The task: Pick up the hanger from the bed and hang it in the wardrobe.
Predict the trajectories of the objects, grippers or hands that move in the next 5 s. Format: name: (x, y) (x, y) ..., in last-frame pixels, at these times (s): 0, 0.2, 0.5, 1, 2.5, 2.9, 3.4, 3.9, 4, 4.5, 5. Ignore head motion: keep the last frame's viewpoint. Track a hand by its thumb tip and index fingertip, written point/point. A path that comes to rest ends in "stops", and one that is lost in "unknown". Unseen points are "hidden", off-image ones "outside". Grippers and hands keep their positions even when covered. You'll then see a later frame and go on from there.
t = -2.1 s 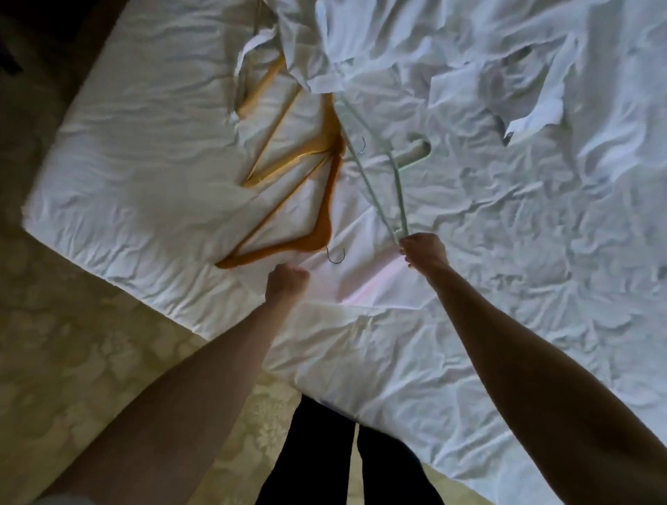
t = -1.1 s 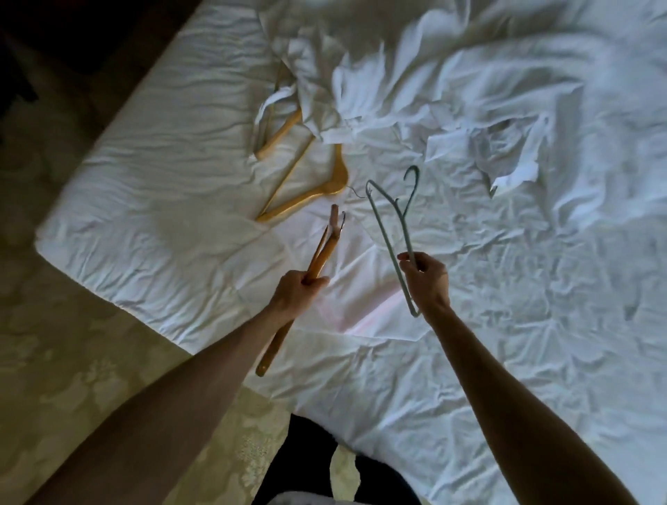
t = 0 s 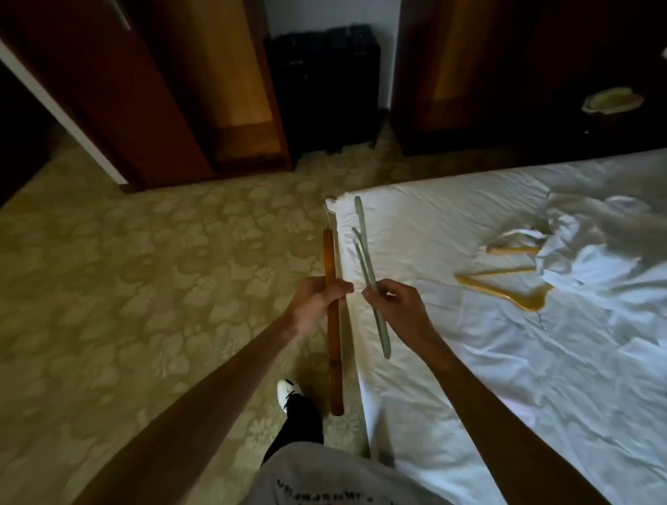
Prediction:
reddish-brown wooden hanger: (332, 292) (272, 257) (187, 188) (150, 110) outside outside outside outside outside outside outside
pale green plastic hanger: (372, 279) (300, 238) (213, 167) (165, 92) outside outside outside outside outside outside outside
left hand: (352, 288)/(350, 298) (292, 249)/(292, 259) (206, 183)/(210, 189) (168, 109)/(169, 114) outside outside outside outside outside outside outside
right hand: (364, 291)/(364, 298) (296, 251)/(299, 257) (213, 182)/(219, 189) (167, 108)/(169, 110) outside outside outside outside outside outside outside

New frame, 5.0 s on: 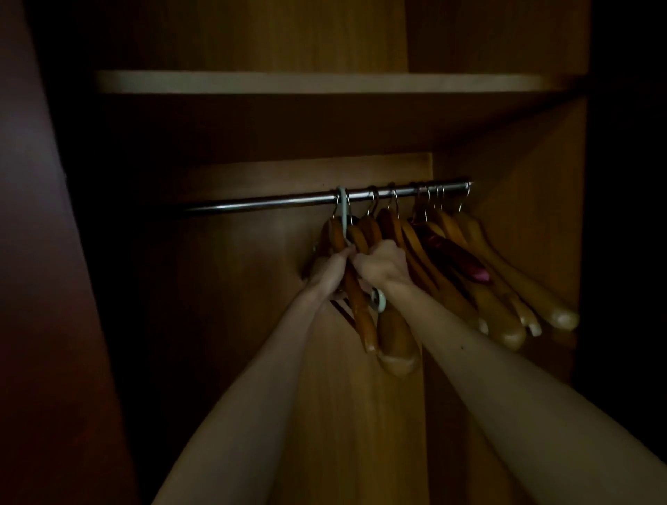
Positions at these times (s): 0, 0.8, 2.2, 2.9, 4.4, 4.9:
left hand: (354, 244)/(361, 257) outside unknown
right hand: (351, 248)/(356, 263) outside unknown

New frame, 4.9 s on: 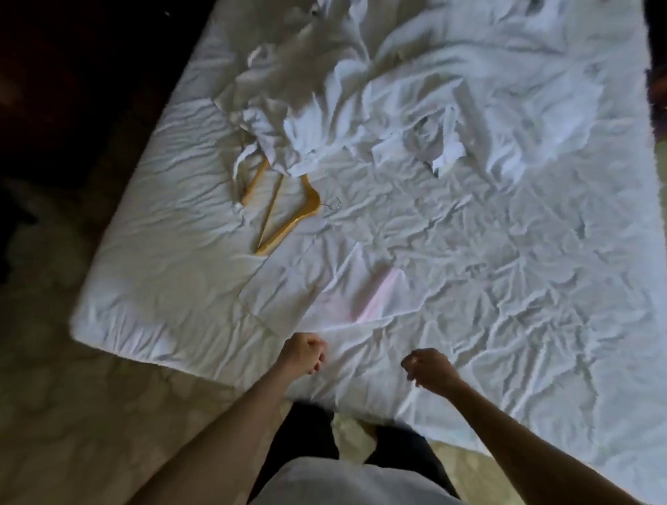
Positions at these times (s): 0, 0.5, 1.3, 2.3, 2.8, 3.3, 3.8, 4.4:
wide-shouldered light wooden hanger: (256, 177) (256, 177) (266, 191) (313, 267) (291, 292) (248, 302) outside outside
slim light wooden hanger: (304, 206) (304, 206) (305, 205) (362, 274) (361, 274) (319, 267) (63, 504) outside
left hand: (319, 349)/(325, 357) (268, 266)/(273, 271) (266, 204)/(262, 213) (316, 292)/(310, 301) (298, 277)/(300, 288) (258, 284)/(260, 285) outside outside
right hand: (411, 371)/(407, 376) (329, 256)/(327, 259) (284, 215)/(289, 229) (351, 298)/(350, 304) (344, 270)/(353, 281) (293, 274)/(297, 277) outside outside

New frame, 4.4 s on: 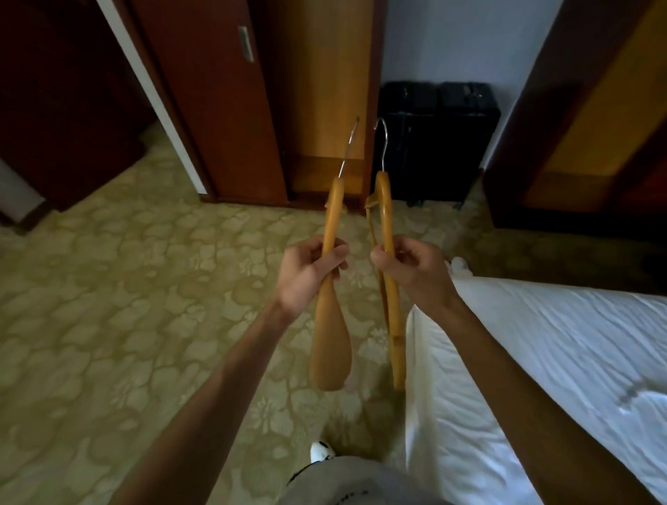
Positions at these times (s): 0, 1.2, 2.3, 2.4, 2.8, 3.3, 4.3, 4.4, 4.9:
wide-shouldered light wooden hanger: (328, 271) (270, 72) outside outside outside outside outside outside outside
slim light wooden hanger: (390, 266) (290, 55) outside outside outside outside outside outside outside
left hand: (344, 250)/(344, 253) (275, 67)/(276, 69) outside outside outside outside outside outside outside
right hand: (373, 251)/(375, 256) (285, 60)/(286, 65) outside outside outside outside outside outside outside

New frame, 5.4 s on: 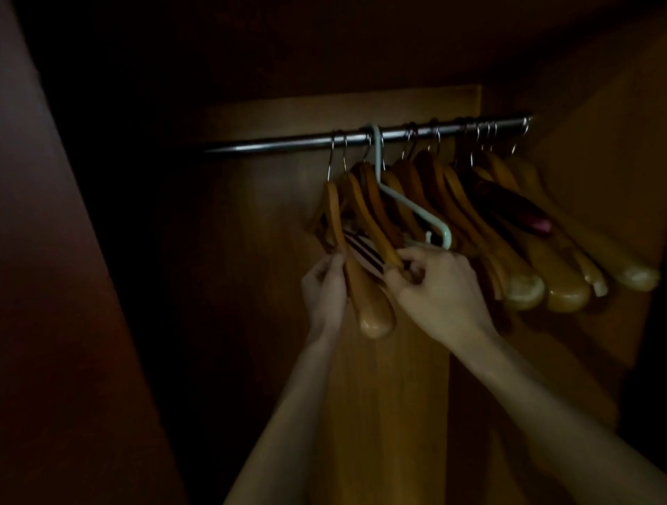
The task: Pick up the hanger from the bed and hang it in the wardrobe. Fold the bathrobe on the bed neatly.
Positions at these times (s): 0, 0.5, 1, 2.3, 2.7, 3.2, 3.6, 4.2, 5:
wide-shouldered light wooden hanger: (348, 255) (352, 283) hidden hidden hidden hidden hidden hidden hidden
left hand: (340, 252)/(353, 258) outside outside unknown
right hand: (385, 265)/(389, 275) outside outside unknown

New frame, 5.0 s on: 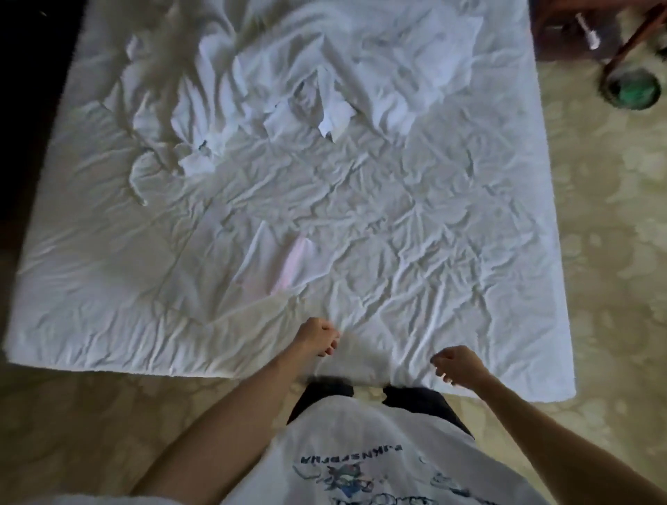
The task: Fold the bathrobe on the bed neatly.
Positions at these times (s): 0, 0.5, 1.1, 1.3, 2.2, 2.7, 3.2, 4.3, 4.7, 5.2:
white bathrobe: (333, 62) (333, 62) (333, 62) (349, 59) (350, 134) (346, 195) (346, 205) (339, 223) (340, 248) (345, 248)
left hand: (333, 334)/(336, 342) (359, 222)/(363, 230) (379, 92)/(357, 112) (379, 112)/(374, 122) (389, 244)/(385, 248) (391, 316)/(368, 310) (342, 208)/(313, 194) (359, 264)/(354, 266) (393, 313)/(384, 312) (320, 203)/(320, 218)
right hand: (439, 362)/(436, 367) (426, 181)/(419, 185) (385, 125)/(401, 124) (376, 132)/(391, 131) (402, 234)/(401, 237) (407, 325)/(410, 326) (405, 201)/(417, 194) (406, 254)/(404, 255) (429, 283)/(428, 284) (360, 199)/(361, 198)

